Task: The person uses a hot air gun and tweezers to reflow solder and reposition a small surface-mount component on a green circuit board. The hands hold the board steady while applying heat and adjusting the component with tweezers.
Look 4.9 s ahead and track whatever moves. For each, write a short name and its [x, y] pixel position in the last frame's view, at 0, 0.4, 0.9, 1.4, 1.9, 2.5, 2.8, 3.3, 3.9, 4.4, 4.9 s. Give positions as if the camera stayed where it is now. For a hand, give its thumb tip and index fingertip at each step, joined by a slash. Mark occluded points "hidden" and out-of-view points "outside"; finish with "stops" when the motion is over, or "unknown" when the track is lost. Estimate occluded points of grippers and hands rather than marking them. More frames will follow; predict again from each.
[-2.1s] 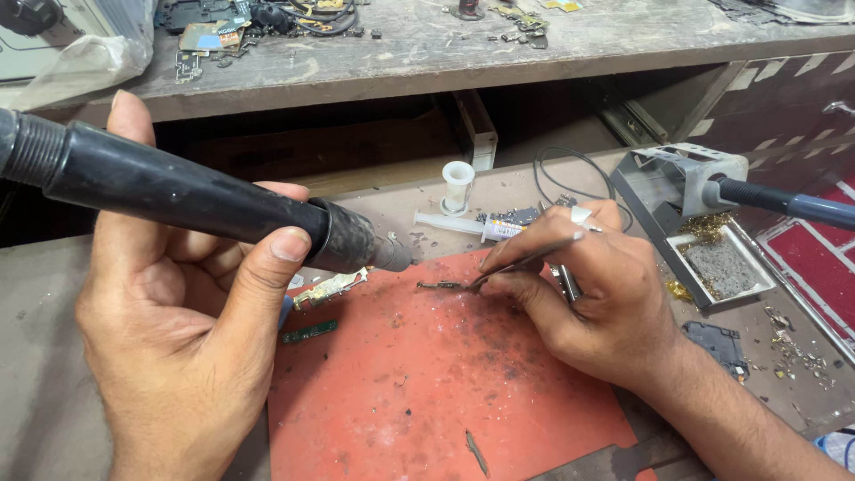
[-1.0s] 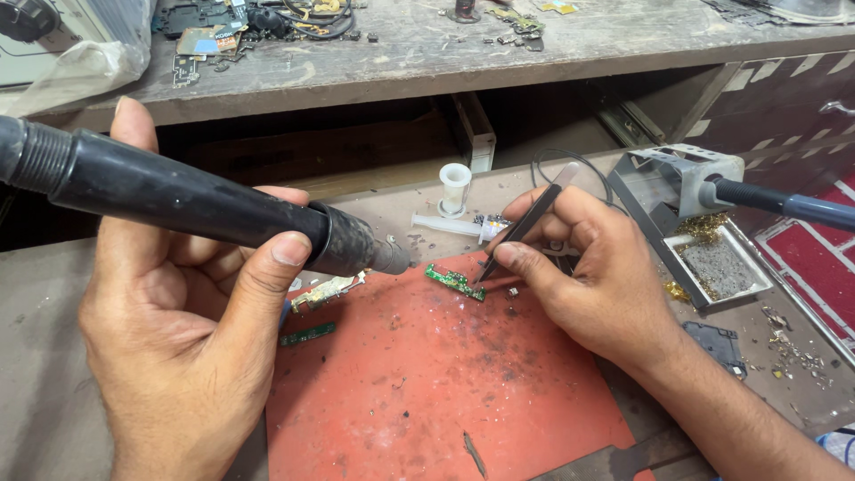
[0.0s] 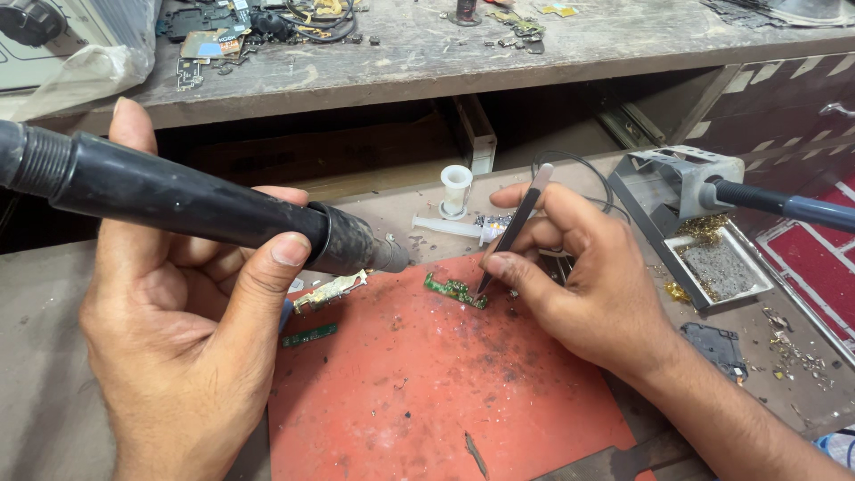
black metal tweezers: [516, 226] [513, 277] [527, 243] [536, 252] [517, 269] [540, 221] [540, 228] [527, 228] [524, 231] [531, 230] [558, 196]
small green circuit board: [456, 290] [443, 295] [445, 298] [445, 300] [437, 297] [433, 285] stops
left hand: [292, 238]/[124, 118] [286, 234]/[117, 112] [289, 238]/[122, 118] [289, 238]/[122, 116] [298, 237]/[138, 104] [294, 242]/[142, 120] [306, 239]/[157, 116] [303, 237]/[152, 105] [301, 234]/[138, 104] [299, 234]/[141, 103] [291, 235]/[134, 107]
right hand: [496, 264]/[496, 204] [486, 296]/[492, 278] [499, 261]/[506, 245] [498, 274]/[508, 256] [485, 294]/[498, 276] [504, 246]/[514, 219] [502, 244]/[511, 218] [499, 246]/[508, 230] [499, 252]/[508, 231] [502, 251]/[508, 228] [535, 219]/[543, 191]

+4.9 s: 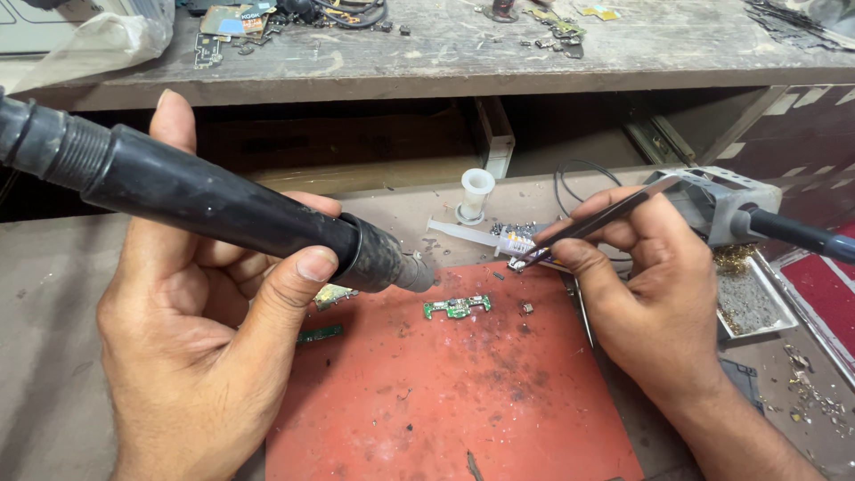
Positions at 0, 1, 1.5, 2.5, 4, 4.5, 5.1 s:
black metal tweezers: [594, 222] [571, 238] [579, 237] [571, 239] [572, 247] [566, 249] [522, 260]
tiny silver surface-mount component: [516, 265] [516, 267] [515, 266] [515, 268] [517, 268] [498, 287] [465, 305]
right hand: [568, 244]/[579, 216] [548, 255]/[559, 239] [551, 253]/[565, 234] [541, 255]/[556, 240] [548, 267]/[555, 249] [543, 267]/[551, 253] [511, 281]/[508, 265]

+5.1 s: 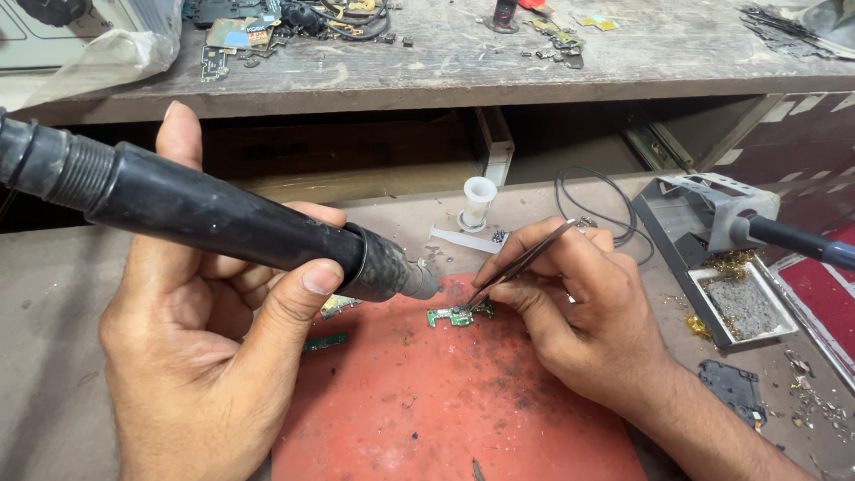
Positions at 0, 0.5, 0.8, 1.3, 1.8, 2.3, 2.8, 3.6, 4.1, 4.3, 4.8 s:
black hot air gun: [227, 220] [225, 222] [226, 223] [237, 224] [258, 227] [290, 184] [334, 131] [334, 157] [340, 163] stops
black metal tweezers: [520, 263] [533, 256] [534, 260] [529, 266] [537, 260] [547, 253] [541, 251] [542, 259] stops
tiny silver surface-mount component: [464, 309] [474, 294] [471, 300] [470, 303] [472, 297] [474, 290] [468, 298] [464, 311] stops
left hand: [328, 261]/[179, 117] [324, 263]/[177, 120] [324, 261]/[175, 120] [332, 260]/[191, 123] [349, 271]/[210, 131] [374, 246]/[244, 85] [403, 199]/[371, 110] [404, 217]/[347, 107] [412, 219]/[338, 97] [412, 219]/[343, 107] [410, 223]/[351, 116]
right hand: [509, 284]/[506, 268] [514, 278]/[517, 269] [508, 281]/[512, 271] [502, 288]/[506, 273] [507, 282]/[513, 266] [514, 273]/[531, 250] [514, 272]/[524, 249] [517, 280]/[525, 262] stops

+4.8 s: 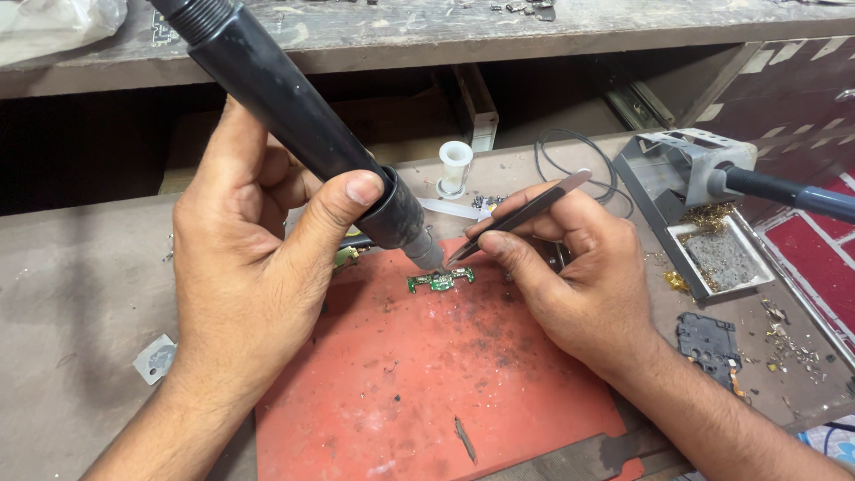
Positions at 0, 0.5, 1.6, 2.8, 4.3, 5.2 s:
left hand: [375, 175]/[307, 62] [371, 171]/[293, 49] [389, 171]/[325, 53] [387, 168]/[310, 38] [385, 169]/[315, 43] [385, 168]/[319, 44]

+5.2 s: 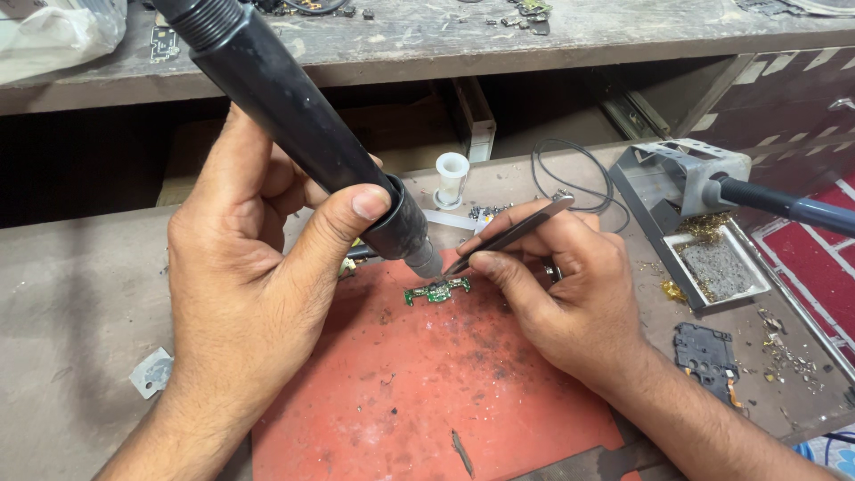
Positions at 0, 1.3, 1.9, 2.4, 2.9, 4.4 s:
left hand: [382, 184]/[318, 66] [378, 188]/[313, 68] [378, 188]/[322, 75] [380, 189]/[318, 72] [391, 185]/[330, 70] [371, 205]/[307, 87]

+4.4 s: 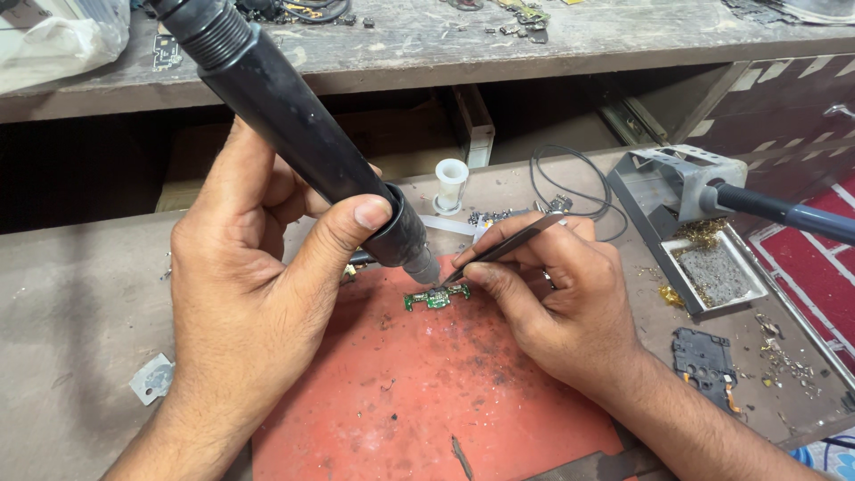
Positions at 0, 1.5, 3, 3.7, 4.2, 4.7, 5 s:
black metal tweezers: [505, 246] [506, 246] [504, 249] [503, 246] [537, 217] [518, 227] [514, 231]
left hand: [371, 214]/[308, 98] [385, 205]/[328, 94] [383, 205]/[325, 87] [380, 196]/[329, 89] [366, 196]/[324, 115] [369, 204]/[323, 113] [378, 197]/[337, 113]
right hand: [477, 267]/[484, 250] [479, 269]/[484, 253] [476, 270]/[485, 253] [477, 268]/[485, 251] [514, 233]/[508, 216] [495, 243]/[504, 230] [492, 247]/[501, 236]

